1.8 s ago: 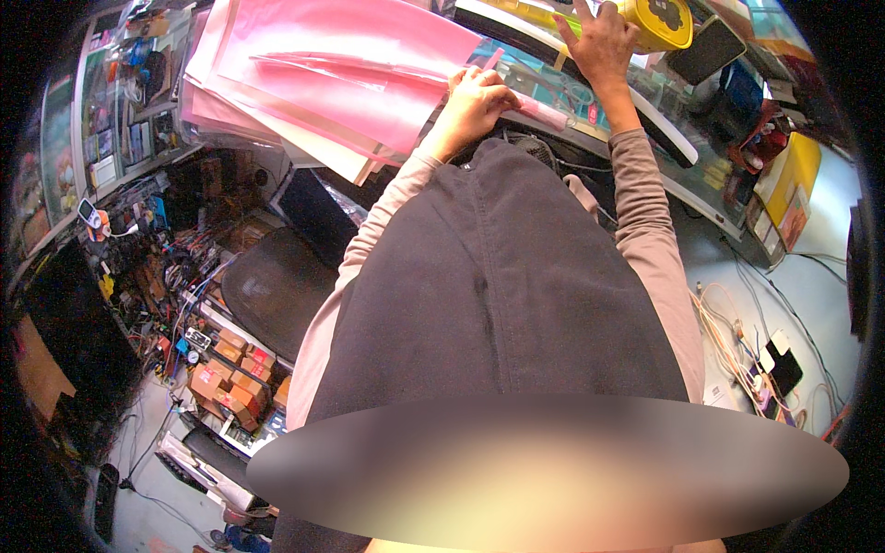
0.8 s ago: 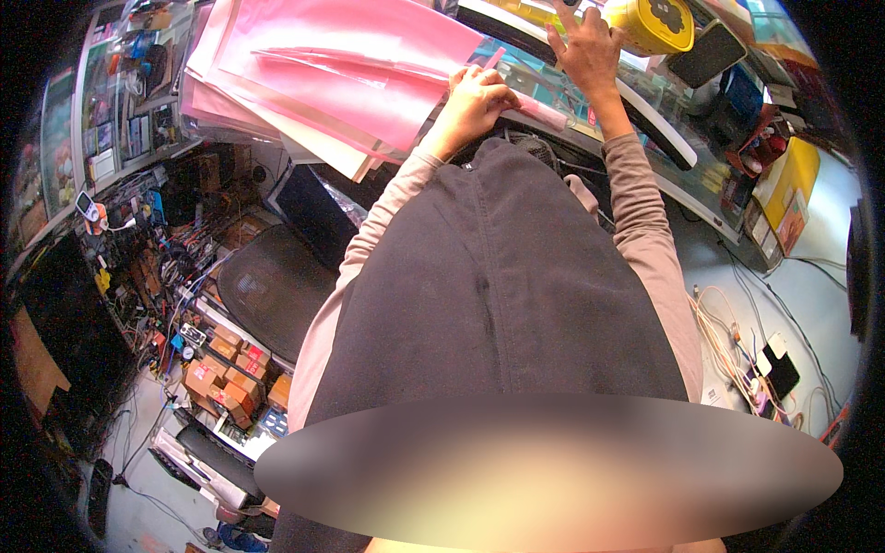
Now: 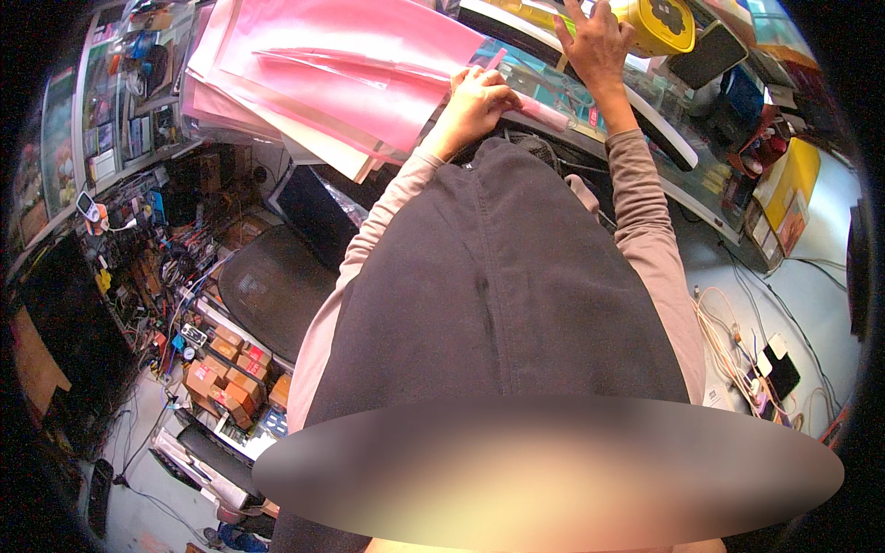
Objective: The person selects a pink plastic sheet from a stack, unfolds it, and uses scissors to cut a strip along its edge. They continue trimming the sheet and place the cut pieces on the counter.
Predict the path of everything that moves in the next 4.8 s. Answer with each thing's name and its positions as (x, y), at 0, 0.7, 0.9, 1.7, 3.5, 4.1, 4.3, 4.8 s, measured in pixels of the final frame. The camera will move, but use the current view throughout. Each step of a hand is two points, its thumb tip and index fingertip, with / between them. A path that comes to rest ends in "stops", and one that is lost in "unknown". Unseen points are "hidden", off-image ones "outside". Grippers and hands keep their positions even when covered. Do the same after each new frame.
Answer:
right hand: (560, 20)/outside (564, 19)/outside (549, 27)/outside (562, 40)/(559, 12) (587, 7)/outside (559, 29)/outside (572, 20)/outside (578, 46)/(579, 34)

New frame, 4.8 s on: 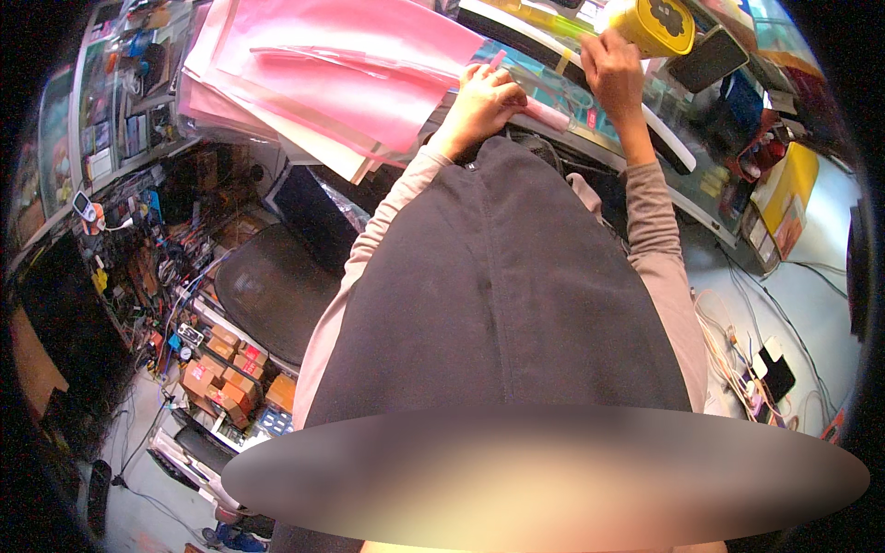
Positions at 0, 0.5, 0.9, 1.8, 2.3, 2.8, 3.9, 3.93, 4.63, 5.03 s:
rolled pink plastic sheet: (408, 66) (412, 72) (413, 73) (403, 68) (401, 67) (403, 62) (381, 72) (382, 69) (398, 74) (401, 63)
metal scissors: (577, 101) (577, 101) (577, 101) (577, 101) (577, 101) (577, 101) (578, 112) (578, 112) (591, 119) (587, 118)
left hand: (523, 107)/(521, 101) (518, 108)/(516, 105) (518, 111)/(516, 107) (497, 107)/(497, 102) (497, 106)/(495, 102) (500, 103)/(491, 95) (485, 104)/(492, 94) (485, 104)/(493, 94) (501, 116)/(504, 111) (489, 94)/(492, 96)
right hand: (579, 49)/(580, 36) (567, 114)/(577, 98) (570, 122)/(583, 111) (581, 149)/(596, 125) (573, 138)/(584, 119) (570, 137)/(578, 125) (590, 119)/(605, 112) (590, 119)/(605, 111) (587, 118)/(596, 108) (580, 127)/(590, 117)

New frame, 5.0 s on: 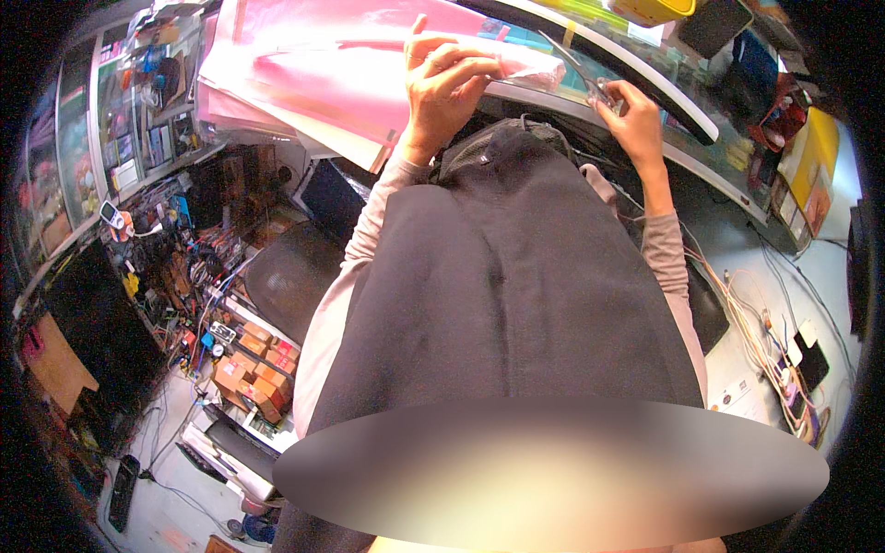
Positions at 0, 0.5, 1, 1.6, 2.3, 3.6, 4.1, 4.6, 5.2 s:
rolled pink plastic sheet: (401, 48) (405, 48) (394, 56) (358, 45) (351, 65) (390, 46) (419, 42) (393, 38) (382, 30)
metal scissors: (586, 77) (611, 81) (603, 107) (568, 79) (417, 40) (456, 21) (479, 22) (498, 44) (500, 37)
left hand: (494, 70)/(495, 72) (522, 82)/(517, 74) (521, 91)/(508, 94) (465, 60)/(442, 57) (467, 120)/(430, 106) (456, 116)/(452, 115) (465, 133)/(444, 116) (339, 37)/(351, 35) (308, 62)/(320, 57)
right hand: (595, 101)/(605, 90) (626, 107)/(630, 84) (616, 128)/(630, 95) (576, 108)/(582, 85) (428, 75)/(410, 75) (452, 55)/(451, 40) (470, 57)/(473, 39) (498, 63)/(498, 37) (491, 64)/(501, 42)

